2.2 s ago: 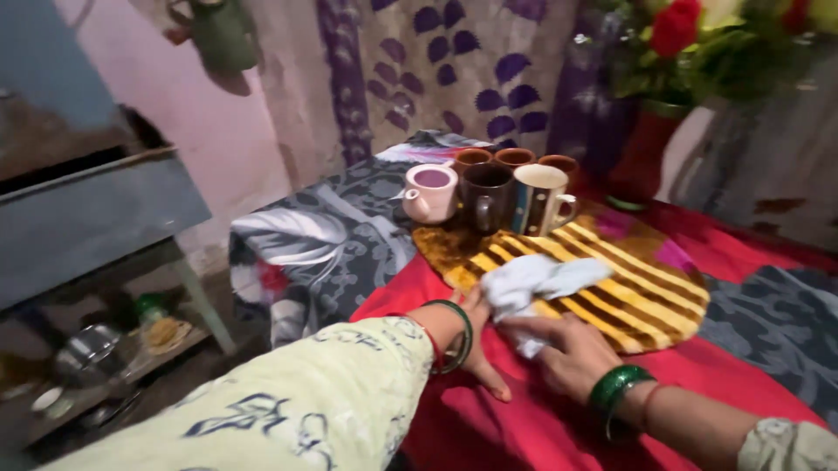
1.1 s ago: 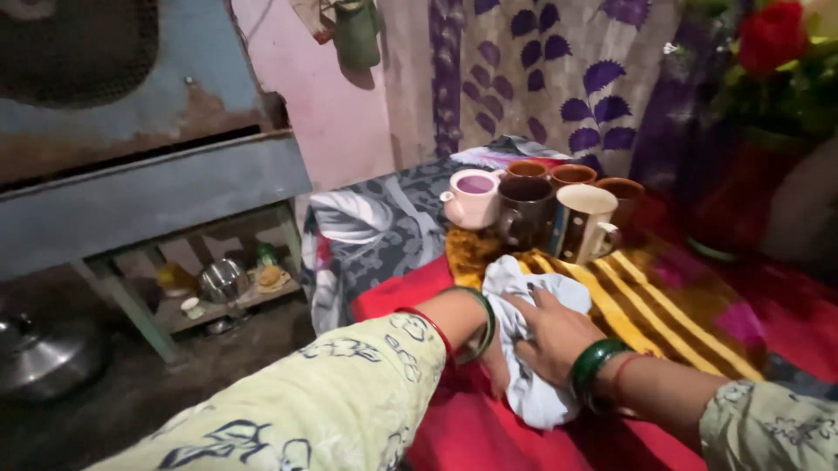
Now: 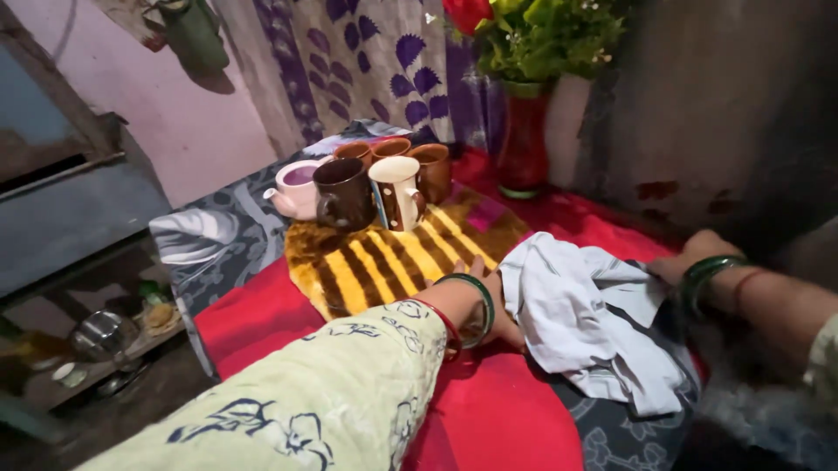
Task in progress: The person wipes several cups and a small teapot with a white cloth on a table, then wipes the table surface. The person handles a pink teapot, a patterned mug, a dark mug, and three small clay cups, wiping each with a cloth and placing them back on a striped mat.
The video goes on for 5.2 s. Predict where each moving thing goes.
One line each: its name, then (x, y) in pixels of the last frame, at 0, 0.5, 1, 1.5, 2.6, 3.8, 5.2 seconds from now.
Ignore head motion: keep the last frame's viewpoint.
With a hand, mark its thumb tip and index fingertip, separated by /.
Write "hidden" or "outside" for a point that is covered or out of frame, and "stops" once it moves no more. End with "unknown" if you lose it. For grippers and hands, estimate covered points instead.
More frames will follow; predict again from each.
white cloth: (589, 318) (589, 318) (589, 318) (687, 297) (607, 260) (461, 372) (599, 323)
left hand: (521, 354)/(501, 269) (551, 338)/(521, 273) (513, 389)/(490, 280) (519, 398)/(491, 285) (511, 408)/(483, 286) (334, 443)/(301, 370) (538, 334)/(544, 290)
right hand: (652, 265)/(688, 270) (665, 254)/(681, 249) (606, 223)/(628, 183) (673, 269)/(676, 255) (591, 282)/(595, 247) (558, 383)/(547, 337) (653, 245)/(671, 252)

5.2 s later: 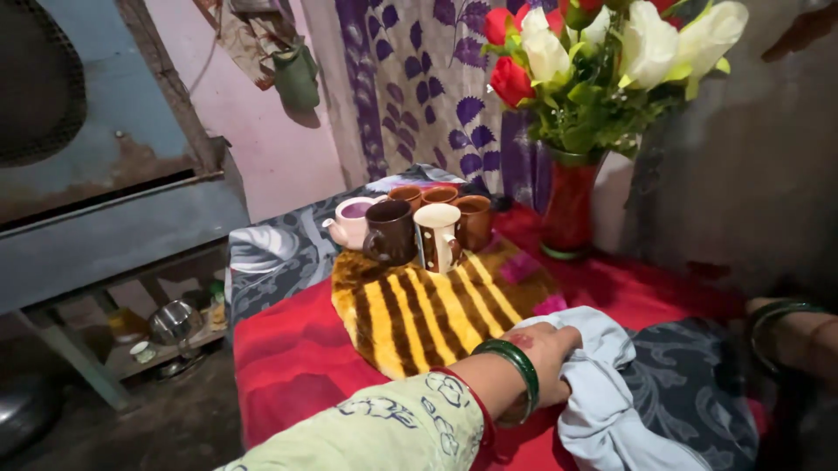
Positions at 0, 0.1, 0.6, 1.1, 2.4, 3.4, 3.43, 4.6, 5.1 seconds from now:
white cloth: (605, 386) (610, 387) (610, 398) (608, 401) (600, 397) (500, 313) (502, 311) (541, 308) (418, 351)
left hand: (563, 391)/(577, 349) (569, 391)/(581, 350) (563, 404)/(574, 354) (557, 415)/(566, 355) (551, 351)/(549, 321) (470, 383)/(437, 305) (470, 383)/(437, 306) (460, 446)/(420, 343) (365, 443)/(350, 364)
right hand: (715, 326)/(737, 338) (707, 325)/(736, 329) (728, 344)/(768, 338) (656, 332)/(662, 302) (632, 330)/(617, 280) (482, 354)/(458, 312) (483, 345)/(459, 307) (518, 345)/(524, 327) (401, 344)/(399, 306)

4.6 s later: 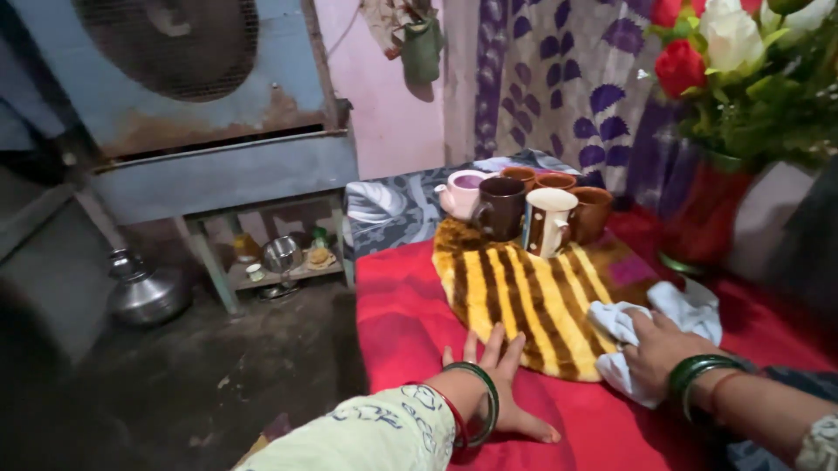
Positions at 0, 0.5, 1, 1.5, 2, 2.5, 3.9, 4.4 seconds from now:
white cloth: (655, 330) (524, 341) (497, 359) (515, 279) (486, 268) (394, 298) (406, 338) (506, 389)
left hand: (554, 446)/(517, 334) (455, 416)/(444, 338) (424, 394)/(408, 330) (457, 250)/(480, 276) (492, 292)/(488, 263) (388, 288)/(375, 281) (403, 349)/(397, 321) (505, 407)/(517, 372)
right hand: (620, 362)/(628, 346) (509, 329)/(510, 292) (474, 399)/(452, 369) (519, 271)/(507, 272) (506, 338)/(514, 284) (513, 397)/(525, 311) (521, 397)/(528, 306) (566, 451)/(533, 327)

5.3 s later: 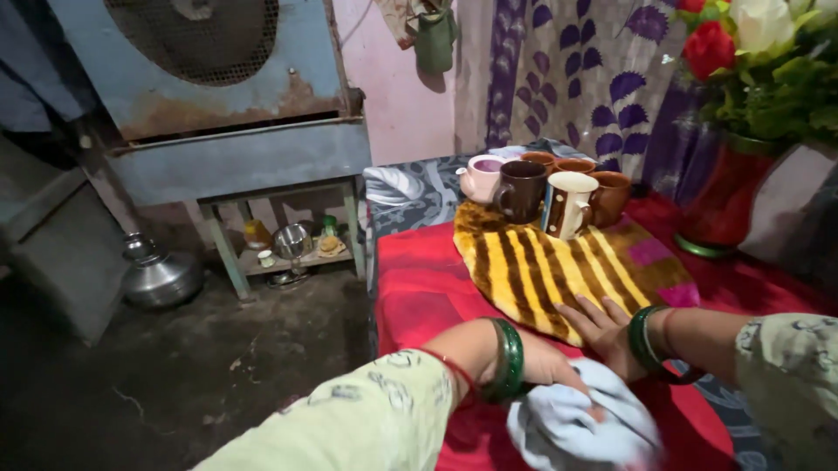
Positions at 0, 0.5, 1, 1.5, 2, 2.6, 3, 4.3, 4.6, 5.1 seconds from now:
white cloth: (579, 419) (546, 269) (562, 286) (608, 266) (568, 293) (574, 252) (607, 270) (651, 301) (665, 312) (708, 347)
dark brown mug: (521, 190) (521, 190) (521, 190) (521, 190) (521, 190) (518, 194) (512, 200) (578, 227) (615, 243) (664, 257)
cream patterned mug: (568, 204) (568, 204) (568, 204) (568, 204) (568, 204) (570, 191) (594, 205) (641, 205) stops
left hand: (586, 405)/(594, 407) (560, 250)/(573, 252) (551, 335)/(536, 303) (557, 330)/(523, 277) (550, 320)/(526, 291) (505, 200)/(486, 206) (501, 203)/(499, 224) (560, 241)/(555, 267) (587, 253)/(577, 281) (640, 268)/(627, 299)
right hand: (598, 405)/(552, 335) (538, 301)/(523, 260) (566, 302)/(542, 266) (633, 281)/(633, 262) (593, 330)/(571, 309) (568, 210)/(552, 225) (613, 218)/(605, 235) (651, 268)/(679, 261) (665, 280)/(658, 284) (688, 305)/(681, 291)

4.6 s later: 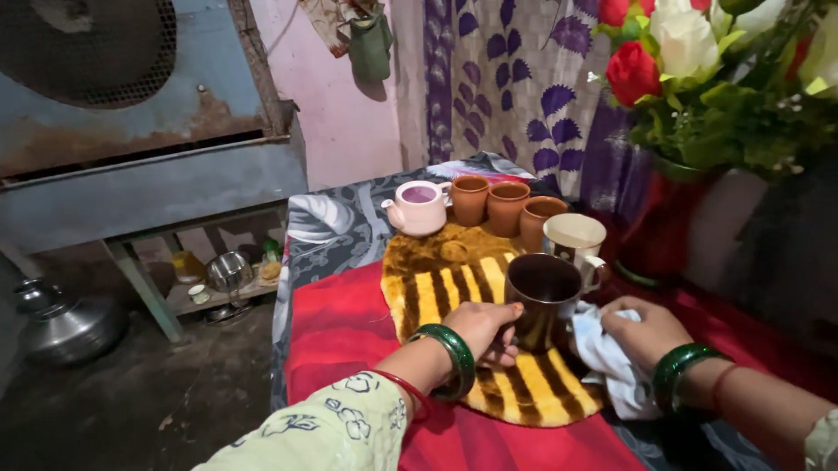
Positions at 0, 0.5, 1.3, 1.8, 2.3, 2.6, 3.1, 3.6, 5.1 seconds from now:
white cloth: (609, 356) (654, 400) (629, 347) (623, 343) (619, 340) (609, 333) (630, 361) (661, 399) (649, 345)
dark brown mug: (542, 298) (597, 318) (585, 294) (565, 290) (558, 286) (548, 283) (519, 284) (522, 259) (566, 253)
cream patterned mug: (572, 249) (572, 249) (572, 249) (572, 249) (572, 249) (572, 249) (598, 280) (580, 314) (586, 308)
left hand: (516, 303)/(507, 337) (574, 322)/(561, 360) (588, 307)/(589, 349) (545, 297)/(532, 312) (567, 272)/(512, 300) (534, 285)/(509, 288) (494, 286)/(471, 276) (502, 258)/(489, 253) (590, 361)/(560, 291)
right hand: (606, 320)/(600, 322) (631, 353)/(624, 332) (617, 306)/(622, 283) (602, 284)/(596, 279) (597, 283)/(588, 281) (598, 286)/(621, 260) (597, 295)/(598, 315) (604, 343)/(597, 353) (595, 279)/(587, 250)

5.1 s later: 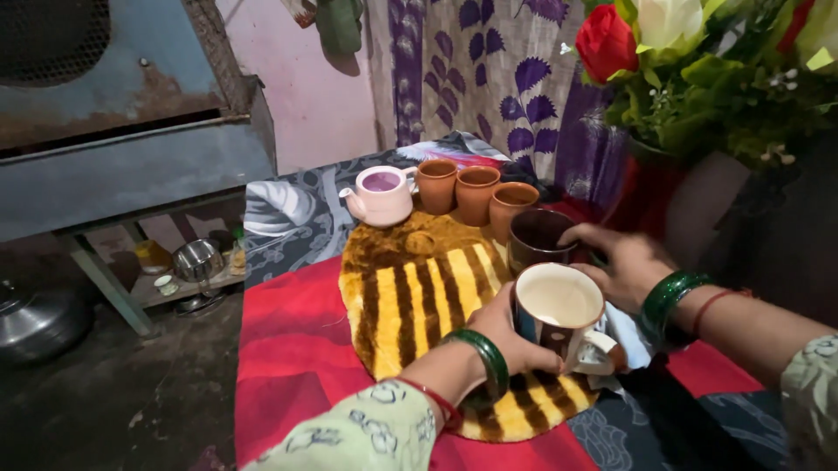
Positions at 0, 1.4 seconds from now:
left hand: (562, 365)/(534, 285) (547, 363)/(509, 300)
right hand: (570, 271)/(564, 240) (613, 255)/(620, 268)

